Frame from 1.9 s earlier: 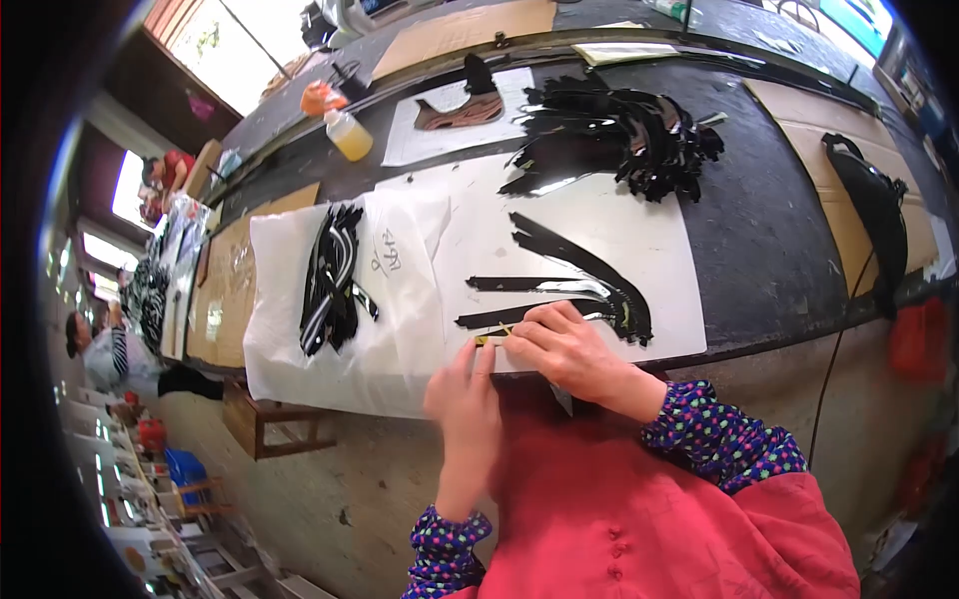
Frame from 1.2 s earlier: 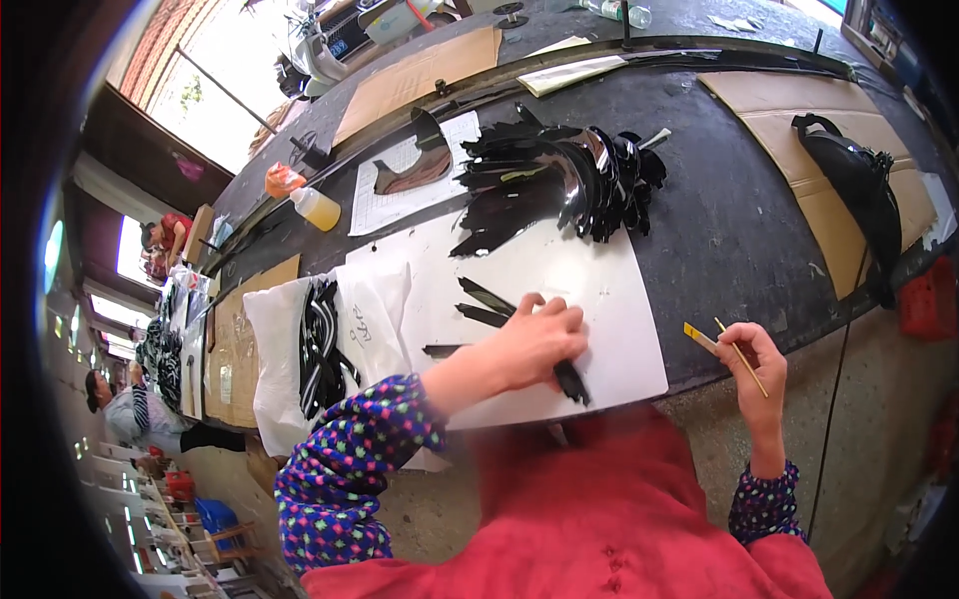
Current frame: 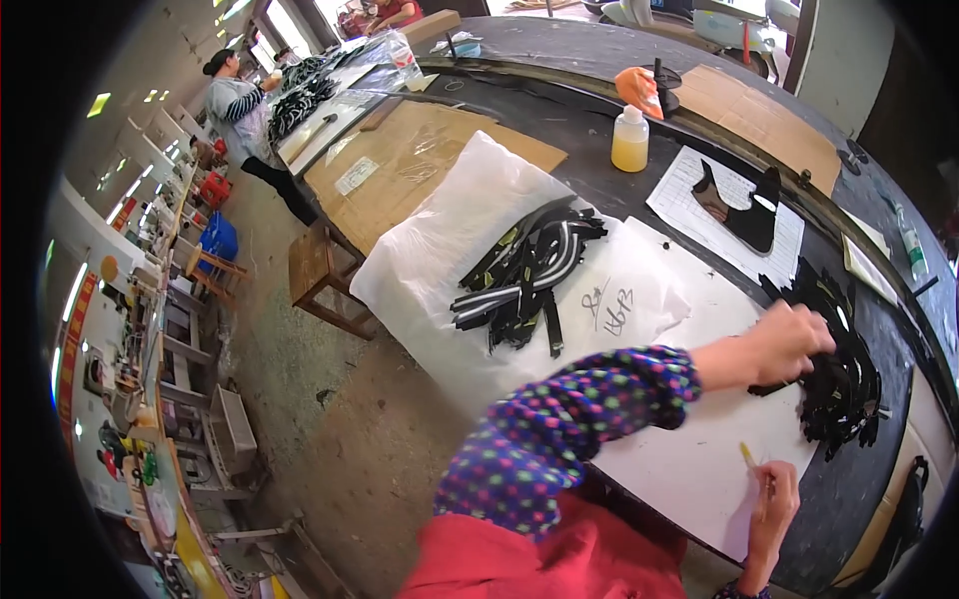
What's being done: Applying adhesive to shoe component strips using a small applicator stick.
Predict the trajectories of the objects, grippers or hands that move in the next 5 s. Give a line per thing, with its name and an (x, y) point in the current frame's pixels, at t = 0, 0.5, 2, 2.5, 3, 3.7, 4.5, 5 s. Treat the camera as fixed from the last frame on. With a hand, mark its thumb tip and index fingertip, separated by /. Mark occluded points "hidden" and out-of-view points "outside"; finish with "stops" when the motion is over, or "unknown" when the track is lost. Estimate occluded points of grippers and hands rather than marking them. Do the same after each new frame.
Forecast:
thin applicator stick: (770, 488) hidden (681, 443) (743, 482) (783, 508) (745, 494) (801, 491) (734, 467)
flat yellow-tipped template strip: (749, 460) (797, 481) (797, 481) (797, 481) (797, 481) (797, 481) (790, 465) (725, 422)
bunch of curved black shoe strips: (524, 270) (538, 258) (878, 530) (789, 433) (691, 460) (696, 477) (703, 481) (696, 470)
single curved black shoe strip: hidden hidden hidden (738, 440) (791, 458) (739, 459) (728, 428) (728, 428)
left hand: (798, 367)/(819, 342) (553, 232)/(535, 216) (833, 373)/(836, 255) (729, 428)/(749, 362) (701, 513)/(731, 505) (671, 497)/(703, 475) (665, 451)/(697, 433) (664, 451)/(692, 436)
right hand: (766, 477)/(767, 475) (745, 428)/(743, 414) (636, 452)/(625, 422) (753, 464)/(764, 439) (784, 486)/(800, 466) (737, 490)/(746, 473) (780, 493)/(789, 474) (732, 468)/(732, 442)

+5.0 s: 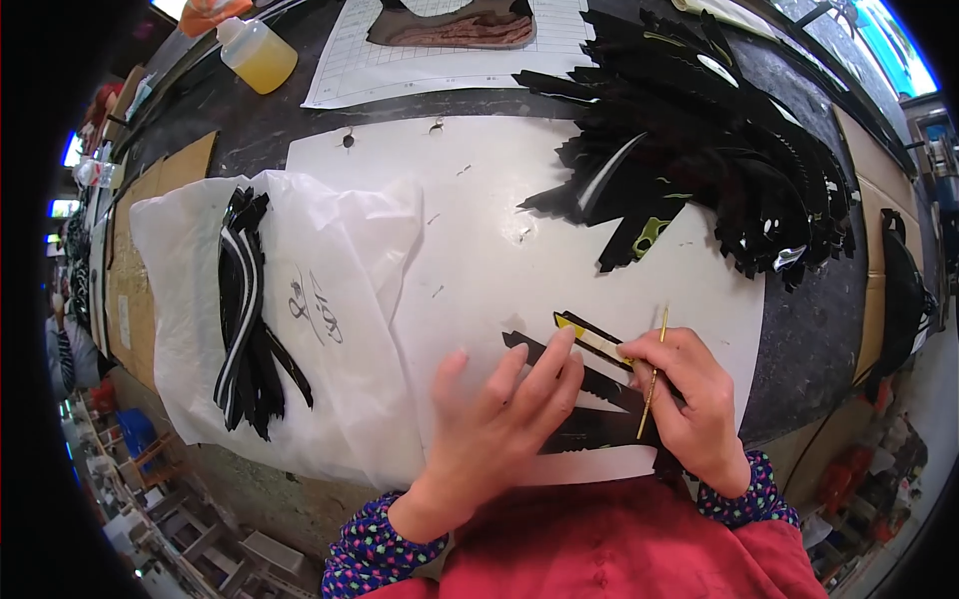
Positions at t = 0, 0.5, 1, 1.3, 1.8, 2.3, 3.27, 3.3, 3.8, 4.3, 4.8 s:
thin applicator stick: (653, 373) (649, 370) (648, 371) (644, 373) (643, 371) (667, 312) (650, 310) (649, 310) (659, 318) (640, 373) (636, 367)
flat yellow-tipped template strip: (595, 341) (594, 336) (597, 338) (594, 338) (597, 338) (588, 329) (585, 329) (585, 329) (600, 338) (570, 336) (571, 335)
single curved black shoe strip: (619, 343) (619, 343) (619, 343) (619, 343) (619, 343) (619, 343) (619, 343) (619, 343) (619, 343) (619, 343) (589, 322)
left hand: (539, 399)/(565, 362) (535, 391)/(568, 361) (533, 395)/(575, 343) (523, 392)/(578, 338) (521, 393)/(586, 339) (535, 383)/(585, 333) (544, 381)/(591, 336) (545, 381)/(590, 336) (541, 380)/(591, 334) (501, 394)/(539, 352) (505, 402)/(538, 355)
right hand: (652, 369)/(630, 346) (649, 371)/(627, 343) (646, 375)/(626, 346) (645, 378)/(626, 344) (643, 378)/(627, 342) (616, 314)/(590, 322) (600, 309)/(588, 311) (599, 308)/(588, 311) (611, 317)/(606, 307) (619, 347)/(610, 333) (618, 346)/(611, 331)

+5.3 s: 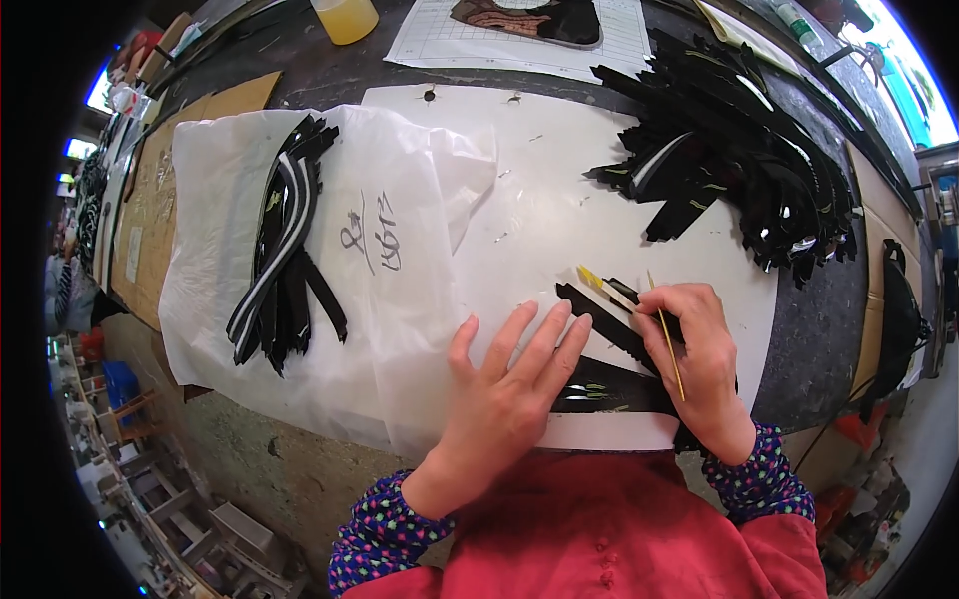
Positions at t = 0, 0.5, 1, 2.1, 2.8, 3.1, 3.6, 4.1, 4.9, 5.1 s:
thin applicator stick: (667, 335) (642, 361) (629, 362) (624, 373) (626, 376) (626, 375) (669, 365) (648, 284) (649, 350) (648, 346)
flat yellow-tipped template strip: (610, 294) (597, 309) (592, 310) (587, 312) (587, 310) (588, 311) (596, 315) (595, 307) (596, 309) (589, 301)
single curved black shoe strip: (629, 294) (678, 335) stops
left hand: (529, 365)/(580, 321) (530, 367)/(579, 326) (542, 372)/(575, 329) (530, 366)/(578, 317) (533, 368)/(579, 317) (531, 367)/(580, 315) (532, 365)/(579, 313) (540, 360)/(583, 307) (542, 352)/(578, 300) (538, 351)/(553, 317)
right hand: (645, 320)/(648, 297) (630, 346)/(627, 321) (623, 355)/(615, 327) (619, 368)/(612, 341) (620, 371)/(611, 342) (620, 372)/(612, 342) (634, 347)/(632, 319) (603, 283)/(587, 293) (626, 327)/(622, 312) (628, 323)/(625, 311)

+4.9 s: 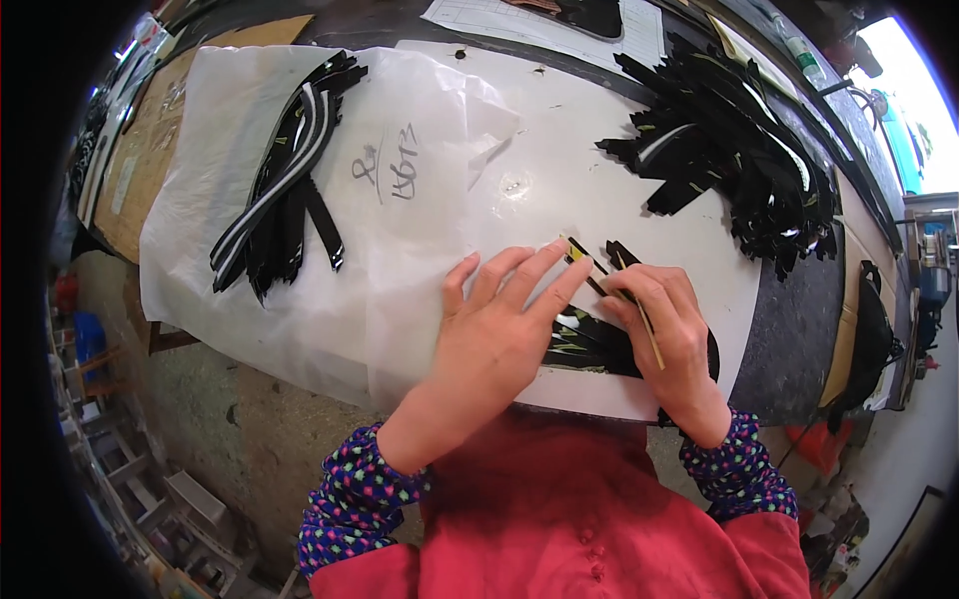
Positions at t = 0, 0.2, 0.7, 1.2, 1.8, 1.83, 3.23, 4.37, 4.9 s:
thin applicator stick: (641, 314) (640, 312) (654, 350) (639, 361) (637, 361) (637, 362) (631, 327) (622, 350) (640, 325)
flat yellow-tipped template strip: (593, 271) (587, 263) (586, 321) (577, 328) (580, 329) (580, 329) (577, 320) (569, 313) (583, 277)
bunch of curved black shoe strips: (596, 341) (596, 341) (596, 341) (596, 341) (596, 341) (596, 341) (596, 341) (596, 341) (589, 362)
left hand: (534, 311)/(578, 260) (533, 306)/(554, 270) (535, 368)/(553, 332) (538, 371)/(553, 335) (544, 372)/(553, 325) (544, 372)/(553, 325) (543, 366)/(569, 331) (536, 360)/(555, 321) (523, 385)/(537, 350)
right hand: (620, 291)/(618, 275) (622, 290)/(622, 274) (627, 334)/(629, 322) (615, 341)/(614, 327) (617, 343)/(616, 328) (617, 343)/(616, 328) (582, 315)/(583, 316) (600, 331)/(607, 320) (614, 310)/(621, 301)

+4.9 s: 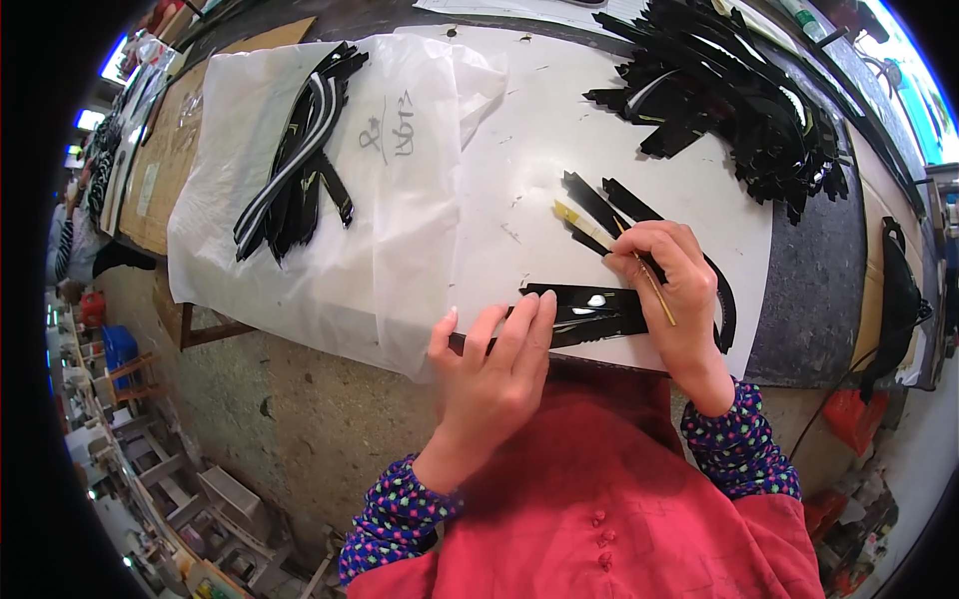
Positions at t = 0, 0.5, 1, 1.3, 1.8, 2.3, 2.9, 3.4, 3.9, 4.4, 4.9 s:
thin applicator stick: (646, 271) (663, 268) (638, 307) stops
flat yellow-tipped template strip: (584, 225) (599, 228) (563, 286) (570, 287) stops
right hand: (619, 258)/(624, 246) (646, 244)/(646, 234) (617, 292)/(612, 281) stops

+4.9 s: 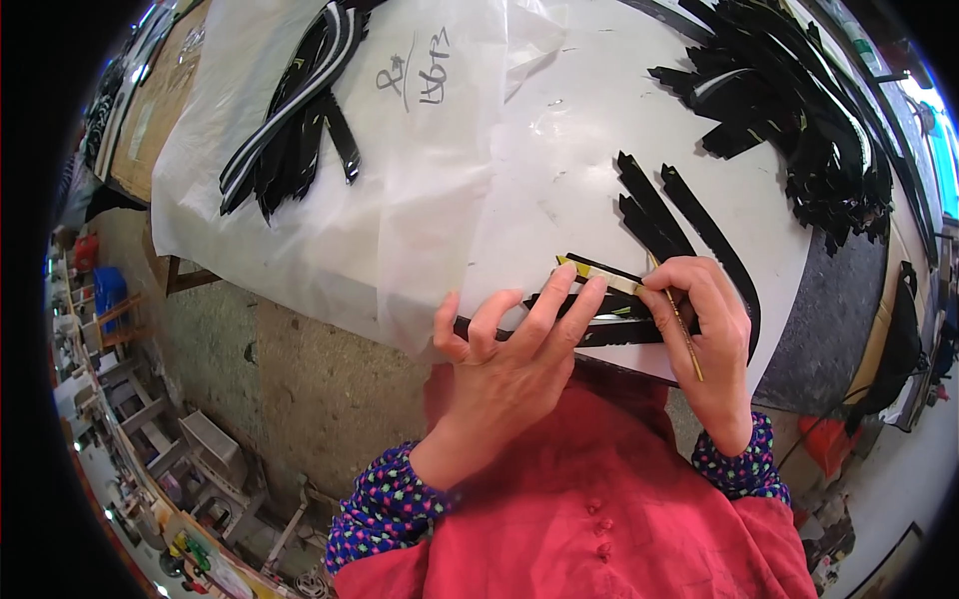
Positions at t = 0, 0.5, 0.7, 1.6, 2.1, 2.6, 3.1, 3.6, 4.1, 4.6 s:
thin applicator stick: (677, 317) (676, 315) (678, 316) (664, 281) (663, 282) (646, 297) (663, 279) (671, 271) (688, 265) (707, 252)
flat yellow-tipped template strip: (602, 276) (601, 275) (602, 274) (600, 266) (598, 265) (595, 265) (625, 231) (643, 211) (645, 219) (659, 217)
left hand: (541, 333)/(588, 289) (548, 333)/(588, 284) (544, 330)/(589, 284) (557, 329)/(595, 284) (560, 327)/(597, 282) (556, 318)/(575, 275) (550, 337)/(565, 304) (546, 288)/(552, 265) (540, 309)/(545, 283) (554, 351)/(550, 307)
right hand: (655, 292)/(657, 279) (652, 294)/(657, 280) (654, 294)/(659, 279) (614, 265)/(604, 264) (616, 271)/(605, 271) (628, 286)/(629, 273) (659, 272)/(650, 249) (666, 260)/(659, 237) (664, 252)/(671, 236) (672, 245)/(681, 227)

